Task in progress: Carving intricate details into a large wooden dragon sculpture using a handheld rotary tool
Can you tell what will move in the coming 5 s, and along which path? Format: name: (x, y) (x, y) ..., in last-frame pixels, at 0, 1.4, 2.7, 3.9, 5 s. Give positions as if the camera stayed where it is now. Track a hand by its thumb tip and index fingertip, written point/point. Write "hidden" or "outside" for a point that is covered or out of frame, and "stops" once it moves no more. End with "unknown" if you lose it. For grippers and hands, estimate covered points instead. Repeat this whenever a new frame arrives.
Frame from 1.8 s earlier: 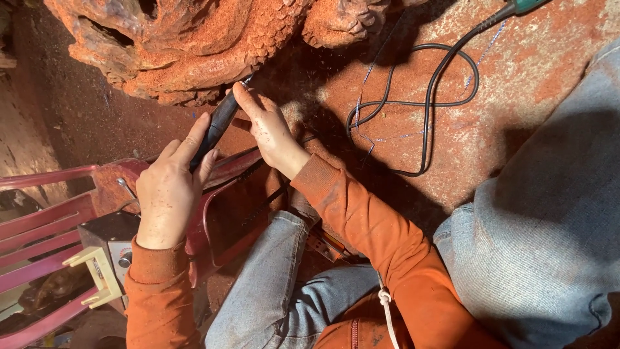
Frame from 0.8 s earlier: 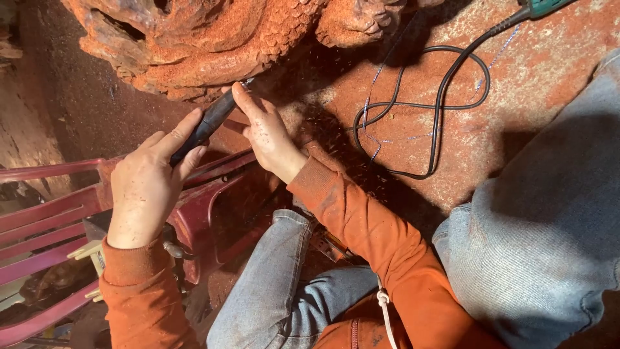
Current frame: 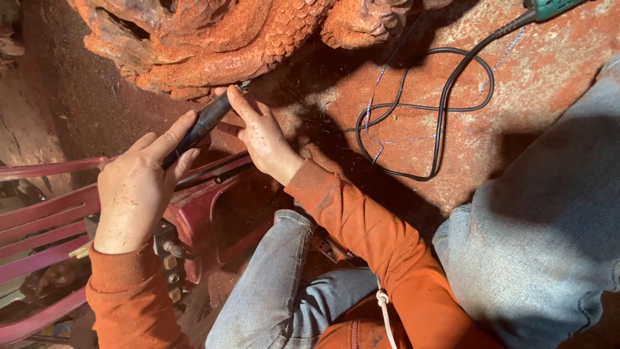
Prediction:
black pen-style rotary carving tool: (205, 121) (204, 124) (236, 122) (225, 123) (225, 126)
left hand: (191, 156)/(188, 115) (188, 156)/(181, 114) (235, 147)/(226, 114) (223, 151)/(212, 118) (226, 151)/(214, 121)
right hand: (235, 93)/(215, 93) (237, 94)/(214, 94) (256, 89)/(243, 95) (236, 90)/(230, 101) (236, 94)/(228, 99)

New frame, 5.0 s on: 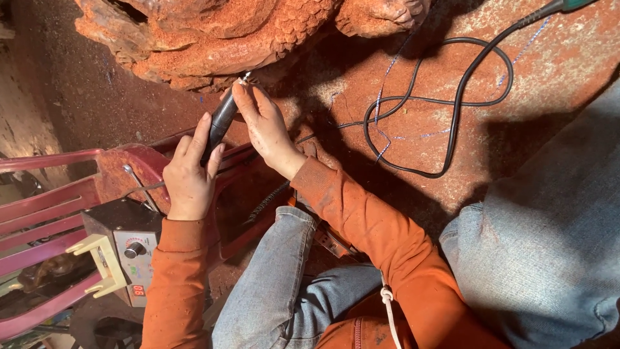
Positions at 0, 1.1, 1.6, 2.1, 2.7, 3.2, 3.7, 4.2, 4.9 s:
black pen-style rotary carving tool: (221, 120) (209, 121) (206, 123) (243, 116) (238, 110) (245, 116) (263, 122) stops
left hand: (223, 146)/(210, 115) (205, 147)/(193, 111) (201, 150)/(193, 114) (241, 144)/(228, 108) (238, 133)/(228, 96) (249, 142)/(232, 108) (270, 157)/(247, 119) (271, 155)/(248, 118) (273, 152)/(252, 118)
right hand: (232, 87)/(225, 91) (223, 83)/(223, 90) (226, 86)/(222, 90) (256, 86)/(251, 82) (259, 73)/(255, 86) (256, 80)/(249, 86) (264, 88)/(260, 78) (268, 86)/(268, 76) (269, 83)/(263, 81)

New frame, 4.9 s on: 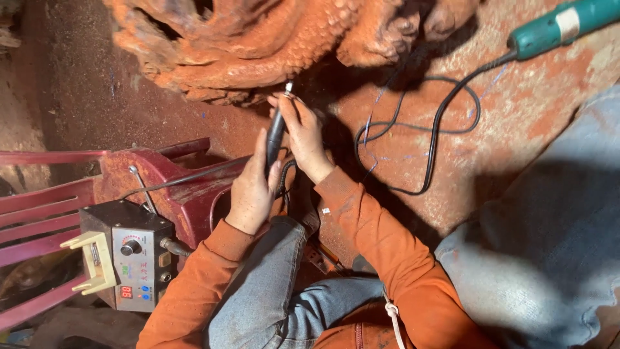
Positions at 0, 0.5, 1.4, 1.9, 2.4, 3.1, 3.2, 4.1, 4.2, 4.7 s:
black pen-style rotary carving tool: (275, 134) (265, 143) (267, 134) (264, 125) (247, 119) (247, 122) (248, 121) (250, 122) (245, 123) (231, 104)
left hand: (279, 161)/(262, 128) (269, 172)/(257, 116) (259, 167)/(249, 119) (256, 157)/(250, 111) (234, 146)/(236, 105) (234, 152)/(234, 109) (234, 150)/(235, 110) (239, 152)/(240, 111) (235, 152)/(235, 111) (215, 125)/(221, 85)
right hand: (282, 99)/(274, 97) (277, 95)/(267, 118) (281, 86)/(272, 99) (281, 79)/(269, 94) (273, 74)/(261, 86) (267, 75)/(257, 87) (271, 74)/(259, 86) (271, 75)/(259, 87) (266, 77)/(254, 89) (259, 64)/(246, 76)

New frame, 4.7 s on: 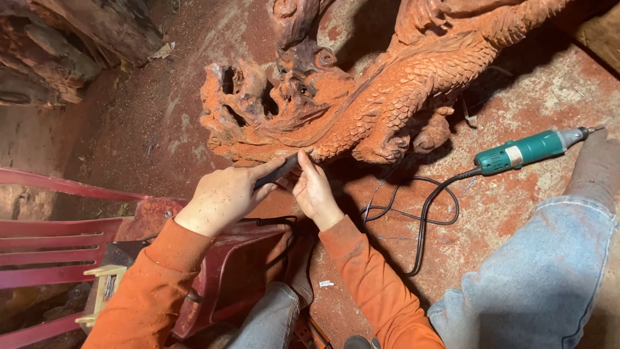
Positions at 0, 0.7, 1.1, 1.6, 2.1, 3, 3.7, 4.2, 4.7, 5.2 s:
black pen-style rotary carving tool: (278, 172) (280, 179) (284, 181) (285, 183) (282, 182) (281, 175) (281, 179) (284, 181) (284, 183) (286, 192)
left hand: (268, 184)/(276, 158) (272, 195)/(276, 171) (275, 201)/(279, 172) (279, 202)/(282, 175) (274, 199)/(279, 172) (269, 193)/(277, 166) (272, 197)/(278, 170) (276, 198)/(282, 171) (278, 202)/(281, 174) (281, 208)/(282, 178)
right hand: (302, 149)/(289, 155) (298, 150)/(287, 157) (301, 156)/(280, 158) (302, 159)/(282, 158) (302, 157)/(285, 155) (301, 150)/(290, 156) (303, 152)/(291, 158) (305, 153)/(293, 159) (302, 155)/(289, 162) (301, 162)/(289, 165)

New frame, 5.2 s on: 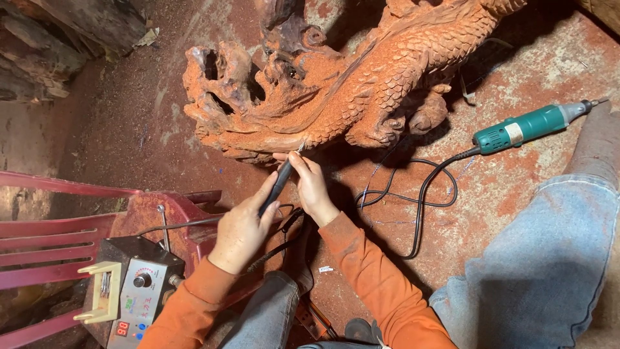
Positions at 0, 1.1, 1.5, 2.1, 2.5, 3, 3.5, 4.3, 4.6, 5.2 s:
black pen-style rotary carving tool: (279, 184) (290, 190) stops
left hand: (273, 202)/(273, 170) (291, 211)/(285, 178) (292, 211)/(286, 178) (288, 209)/(283, 180) (290, 208)/(283, 178) (292, 209)/(285, 180) (297, 210)/(289, 181) (298, 210)/(287, 180) (295, 209)/(284, 180) (294, 212)/(287, 182)
right hand: (293, 152)/(281, 156) (295, 154)/(285, 157) (295, 154)/(284, 155) (295, 160)/(287, 161) (295, 158)/(287, 160) (296, 158)/(288, 161) (300, 158)/(289, 171) (298, 156)/(287, 173) (294, 156)/(283, 170) (302, 157)/(288, 170)

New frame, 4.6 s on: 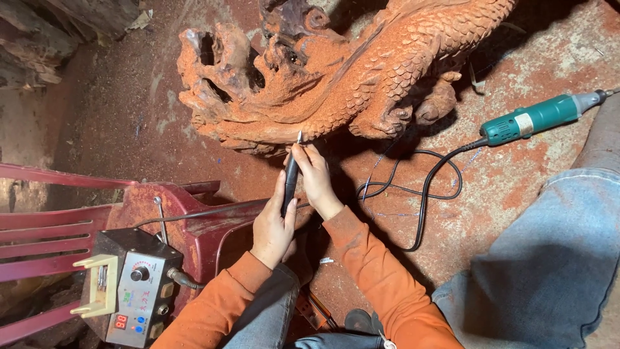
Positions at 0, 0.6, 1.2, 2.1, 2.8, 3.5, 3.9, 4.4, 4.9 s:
black pen-style rotary carving tool: (291, 180) (291, 183) (288, 184) (282, 180) (286, 183) (291, 184) (281, 183) (279, 169) (281, 166)
left hand: (295, 202)/(284, 173) (294, 205)/(287, 175) (289, 207)/(282, 172) (282, 203)/(277, 168) (288, 208)/(281, 173) (291, 209)/(285, 176) (278, 208)/(275, 175) (277, 191)/(275, 158) (279, 186)/(274, 156)
right hand: (293, 148)/(283, 162) (302, 149)/(288, 163) (301, 150)/(288, 154) (295, 144)/(282, 147) (294, 149)/(285, 149) (301, 149)/(288, 146) (295, 152)/(282, 152) (296, 134)/(279, 148) (296, 130)/(279, 146)

